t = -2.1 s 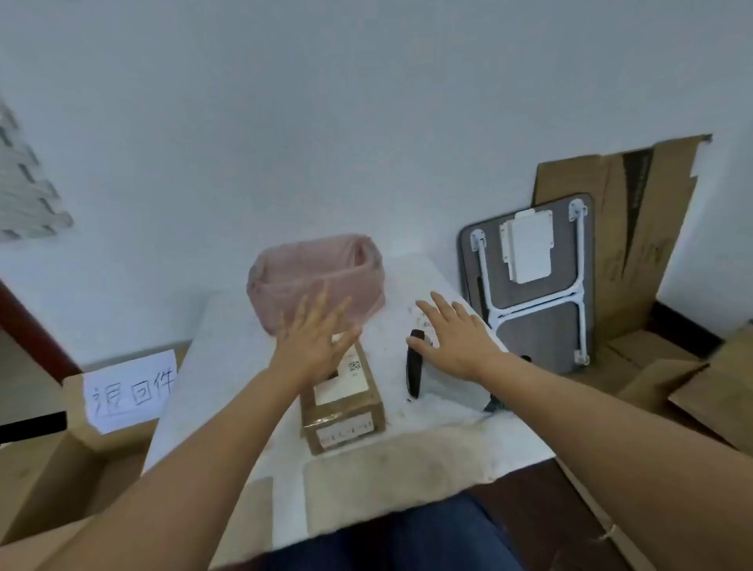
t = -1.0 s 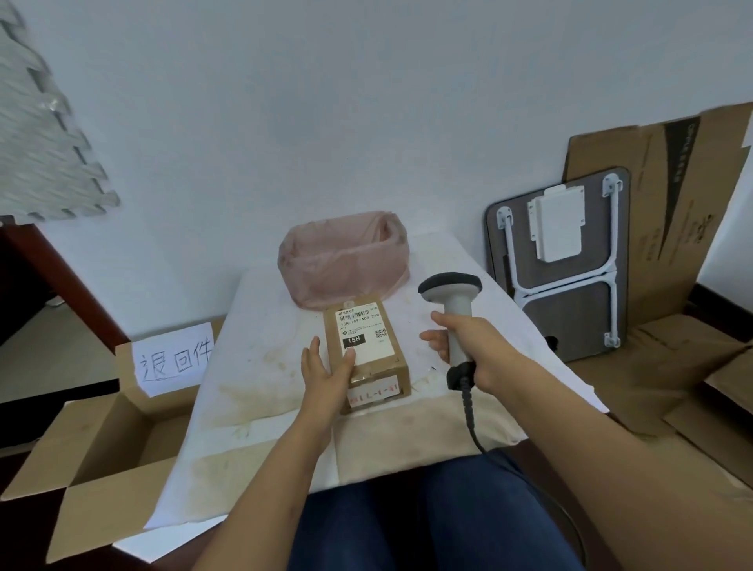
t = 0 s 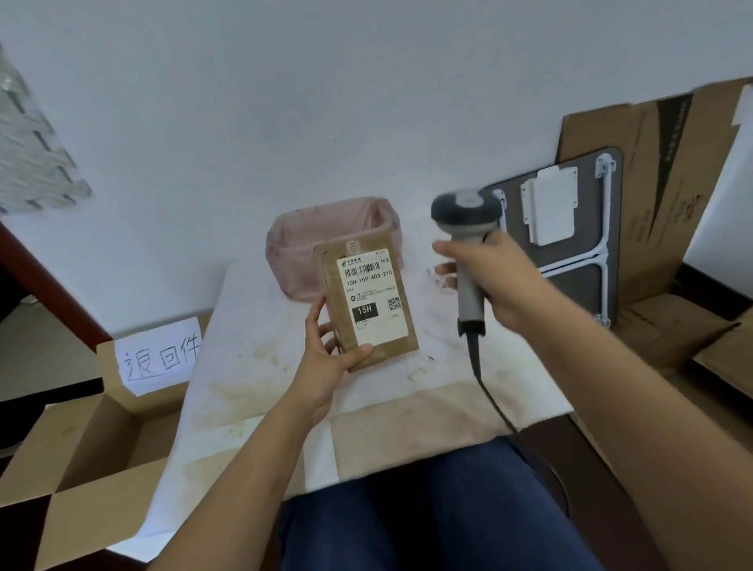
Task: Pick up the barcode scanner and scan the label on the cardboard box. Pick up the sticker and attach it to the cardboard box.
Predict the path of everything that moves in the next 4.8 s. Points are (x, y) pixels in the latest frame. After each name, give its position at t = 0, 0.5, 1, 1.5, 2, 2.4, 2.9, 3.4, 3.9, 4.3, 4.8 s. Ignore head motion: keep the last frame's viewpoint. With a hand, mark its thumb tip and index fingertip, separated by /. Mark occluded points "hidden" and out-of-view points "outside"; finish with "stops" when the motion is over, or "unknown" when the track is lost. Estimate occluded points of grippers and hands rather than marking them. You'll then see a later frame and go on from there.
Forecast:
small cardboard box with shipping label: (368, 300) (365, 291) (367, 294) (365, 293) (366, 295) (375, 295) (376, 295) (383, 320) (384, 342) stops
gray and black barcode scanner: (468, 250) (426, 321) (430, 326) (432, 321) (430, 319) (462, 318) (468, 338) (485, 348) stops
small white handwritten sticker: (446, 282) (446, 282) (446, 282) (446, 282) (446, 282) (446, 282) (446, 282) (446, 282) (446, 282) (445, 281) (431, 245)
left hand: (371, 352)/(330, 296) (384, 338)/(323, 296) (390, 335)/(333, 292) (387, 336)/(334, 291) (387, 334)/(332, 292) (386, 335)/(334, 292) (387, 334)/(334, 293) (386, 336)/(343, 307) (362, 307)/(337, 289) (363, 295)/(349, 276) (375, 264)/(374, 242)
right hand: (435, 244)/(442, 233) (396, 323)/(399, 332) (400, 325)/(401, 338) (403, 322)/(405, 337) (401, 322)/(402, 334) (456, 339)/(467, 322) (471, 359)/(471, 338) (494, 308)/(472, 287) (471, 288)/(454, 286) (465, 286)/(457, 292) (443, 250)/(434, 248)

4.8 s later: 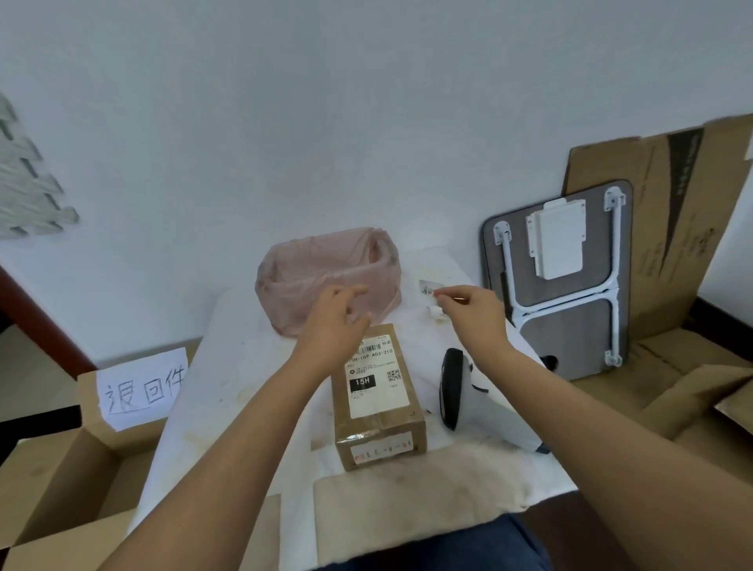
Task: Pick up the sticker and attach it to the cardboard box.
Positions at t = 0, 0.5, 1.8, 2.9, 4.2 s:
small white handwritten sticker: (431, 287) (393, 343) (368, 374) (383, 398) (387, 392)
left hand: (368, 308)/(368, 284) (382, 339)/(383, 333) (351, 362)/(354, 362) (380, 392)/(386, 386) (385, 384)/(392, 385)
right hand: (443, 294)/(434, 290) (408, 352)/(410, 327) (380, 382)/(374, 384) (391, 390)/(382, 395) (394, 384)/(393, 391)

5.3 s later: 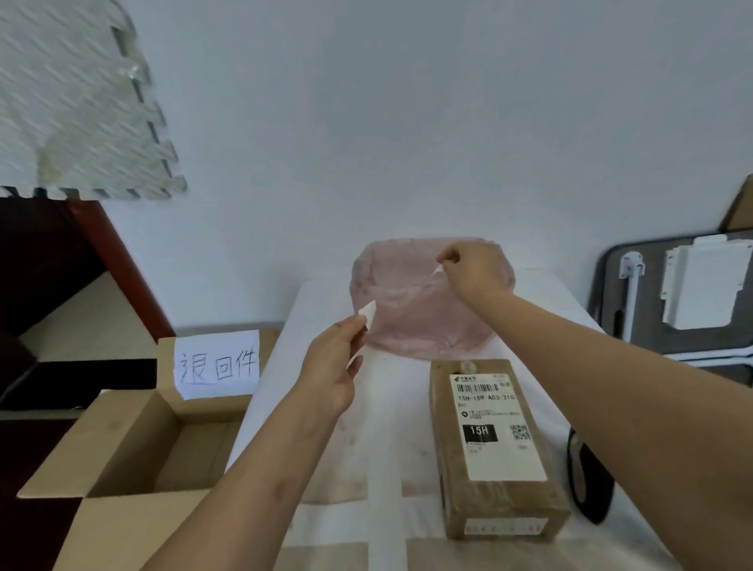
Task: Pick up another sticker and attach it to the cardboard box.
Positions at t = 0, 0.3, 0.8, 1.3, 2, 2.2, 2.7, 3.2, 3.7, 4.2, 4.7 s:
small cardboard box with shipping label: (494, 445) (494, 445) (494, 445) (494, 445) (500, 473) (506, 505) (512, 520) stops
small white handwritten sticker: (367, 313) (367, 313) (419, 323) (534, 400) (571, 470) (555, 487) (534, 492) (522, 482) (520, 482) stops
left hand: (366, 320)/(364, 319) (365, 320)/(365, 321) (407, 322)/(411, 325) (502, 385)/(499, 386) (492, 477)/(464, 419) (488, 493)/(471, 447) (500, 441)/(500, 441) (480, 430)/(484, 443) (479, 432)/(483, 439) (480, 440)/(485, 442) (478, 444)/(486, 427)
right hand: (460, 253)/(441, 253) (456, 258)/(446, 253) (456, 286)/(447, 286) (514, 371)/(519, 356) (560, 437)/(552, 429) (544, 454)/(530, 437) (517, 455)/(503, 435) (512, 445)/(497, 427) (507, 451)/(499, 431) (508, 458)/(508, 441) (509, 453)/(497, 433)

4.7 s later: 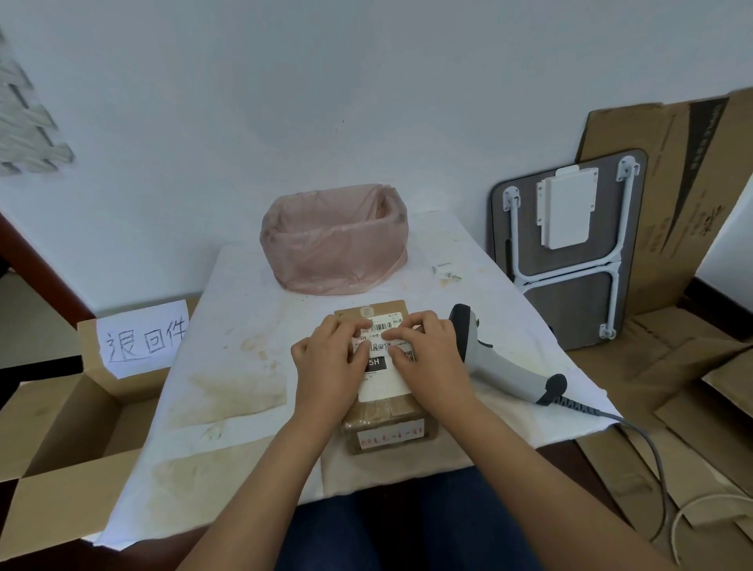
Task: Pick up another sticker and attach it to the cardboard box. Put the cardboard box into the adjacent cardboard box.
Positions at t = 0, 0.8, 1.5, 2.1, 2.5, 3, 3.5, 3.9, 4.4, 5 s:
small cardboard box with shipping label: (384, 378) (384, 378) (384, 378) (384, 378) (384, 378) (386, 373) (382, 369) (341, 354) (276, 318) (81, 326)
left hand: (366, 339)/(372, 325) (350, 357)/(367, 345) (352, 374)/(374, 358) (356, 366)/(393, 341) (350, 361)/(385, 356) (372, 365)/(351, 322) (369, 376)/(328, 310) (325, 358)/(283, 297) (268, 332)/(208, 273) (96, 340)/(34, 325)
right hand: (390, 341)/(383, 330) (391, 340)/(385, 325) (395, 344)/(391, 330) (423, 351)/(410, 337) (427, 354)/(411, 339) (412, 335)/(412, 328) (408, 334)/(418, 317) (374, 311)/(374, 292) (323, 289)/(324, 263) (200, 295)/(199, 286)

